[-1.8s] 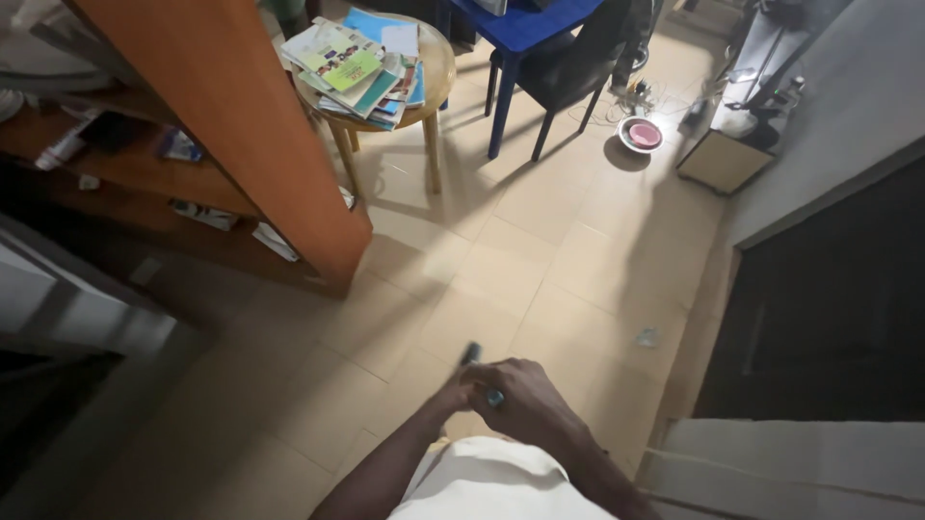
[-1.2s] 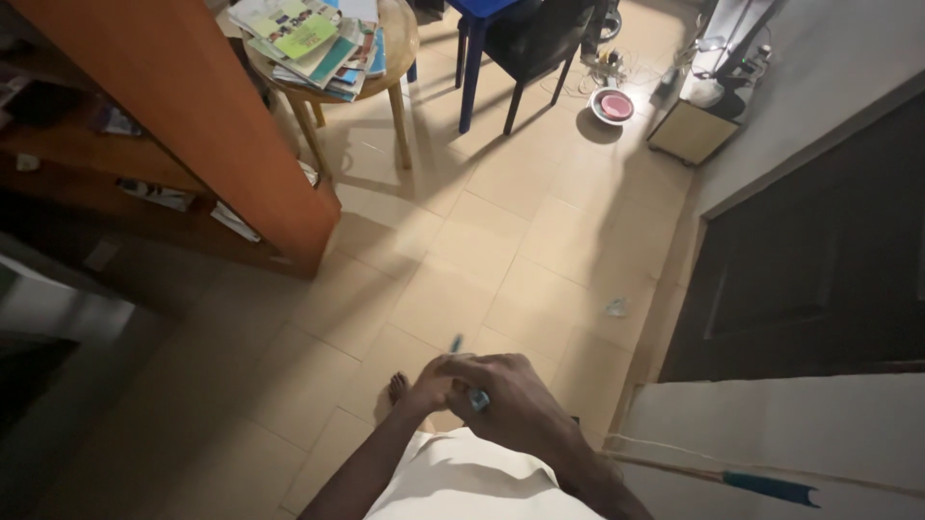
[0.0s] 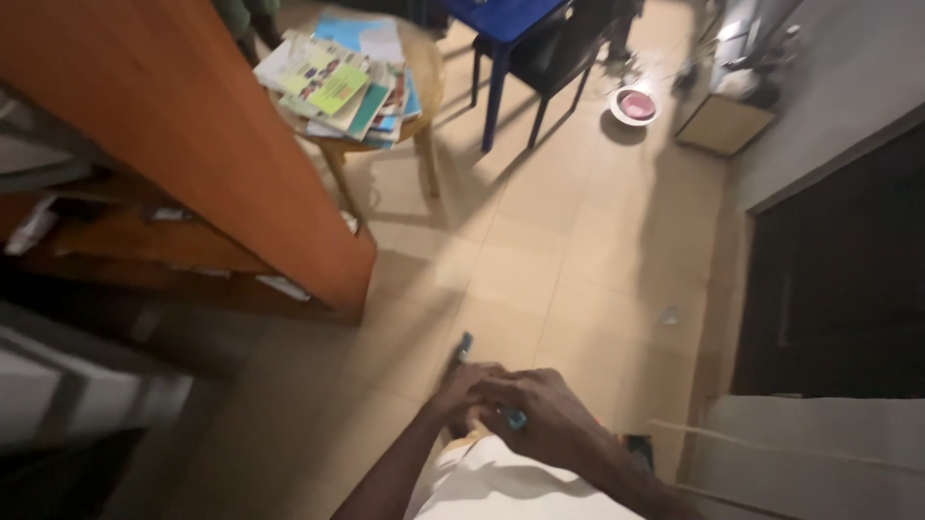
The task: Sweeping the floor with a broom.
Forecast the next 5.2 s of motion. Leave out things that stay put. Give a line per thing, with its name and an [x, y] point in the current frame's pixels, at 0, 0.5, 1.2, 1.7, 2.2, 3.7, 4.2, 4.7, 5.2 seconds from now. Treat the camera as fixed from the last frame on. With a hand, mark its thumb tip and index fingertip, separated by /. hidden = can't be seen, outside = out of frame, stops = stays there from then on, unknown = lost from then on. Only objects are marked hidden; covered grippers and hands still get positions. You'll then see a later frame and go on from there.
broom with teal head and handle tip: [483, 386] [531, 362] [546, 386] [592, 365] [571, 346] [524, 295] [589, 281] [554, 280] [564, 279]
left hand: [506, 398]/[513, 384] [546, 371]/[553, 370] [558, 390]/[557, 376] [596, 370]/[599, 360] [579, 361]/[574, 350] [544, 314]/[538, 305] [589, 297]/[596, 285] [571, 303]/[569, 287] [576, 305]/[581, 288]
right hand: [481, 417]/[475, 402] [521, 394]/[511, 379] [569, 408]/[556, 396] [592, 392]/[580, 373] [585, 358]/[575, 341] [537, 289]/[524, 283] [586, 284]/[575, 275] [585, 283]/[574, 277] [559, 275]/[550, 264]

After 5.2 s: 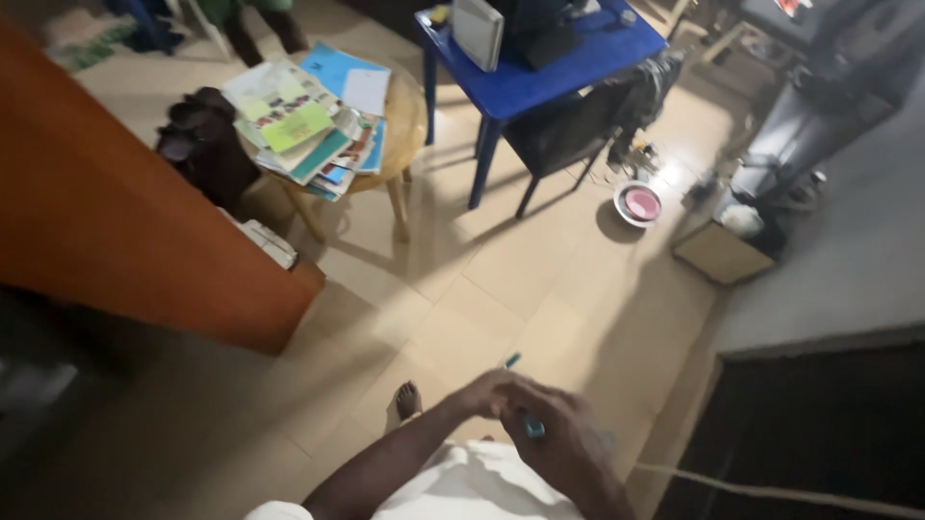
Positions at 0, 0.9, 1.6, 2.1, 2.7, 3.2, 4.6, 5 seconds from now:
broom with teal head and handle tip: [516, 396] [476, 355] [453, 334] [568, 353] [565, 352] [560, 324] [553, 288] [574, 297]
left hand: [526, 417]/[535, 398] [496, 385]/[501, 372] [483, 355]/[482, 343] [572, 384]/[581, 367] [581, 379]/[577, 363] [574, 357]/[577, 348] [567, 316]/[580, 303] [584, 325]/[586, 315]
right hand: [505, 410]/[499, 393] [456, 357]/[453, 347] [462, 348]/[458, 337] [569, 358]/[561, 342] [608, 364]/[606, 348] [567, 323]/[568, 308] [539, 253]/[538, 238] [608, 296]/[603, 280]

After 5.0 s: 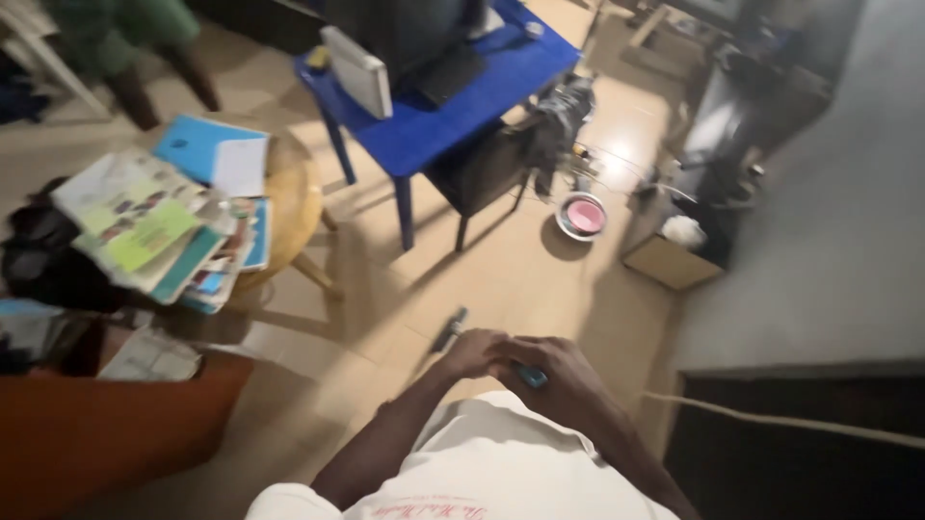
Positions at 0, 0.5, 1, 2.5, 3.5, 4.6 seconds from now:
broom with teal head and handle tip: [486, 351] [574, 395] [555, 410] [424, 344] [575, 367] [550, 338]
left hand: [509, 365]/[512, 352] [579, 415]/[586, 401] [556, 420]/[558, 409] [451, 365]/[453, 350] [574, 387]/[571, 376] [555, 366]/[553, 357]
right hand: [496, 373]/[491, 354] [573, 418]/[571, 400] [565, 437]/[562, 414] [434, 360]/[427, 346] [586, 378]/[583, 371] [551, 356]/[556, 349]

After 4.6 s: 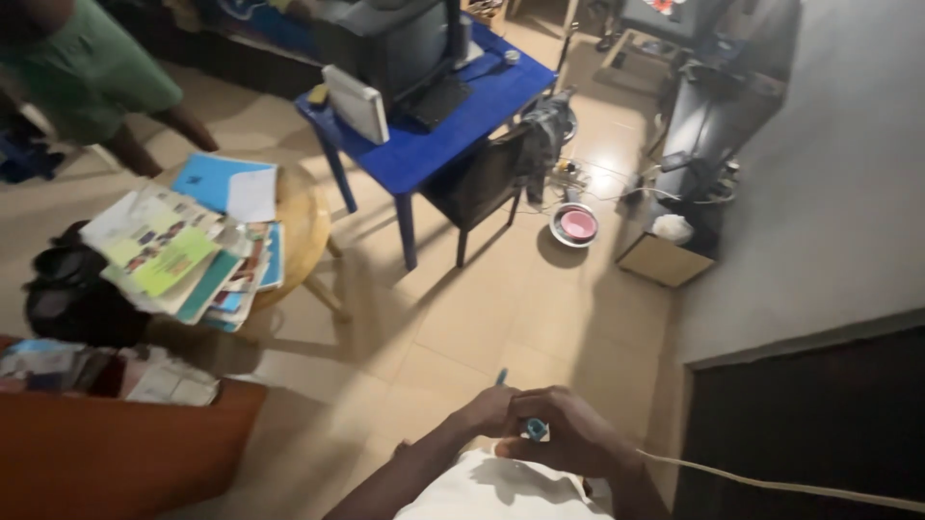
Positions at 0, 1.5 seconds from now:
broom with teal head and handle tip: [515, 406] [380, 420]
left hand: [531, 426]/[530, 414] [421, 430]/[424, 416]
right hand: [499, 449]/[508, 437] [353, 469]/[358, 449]

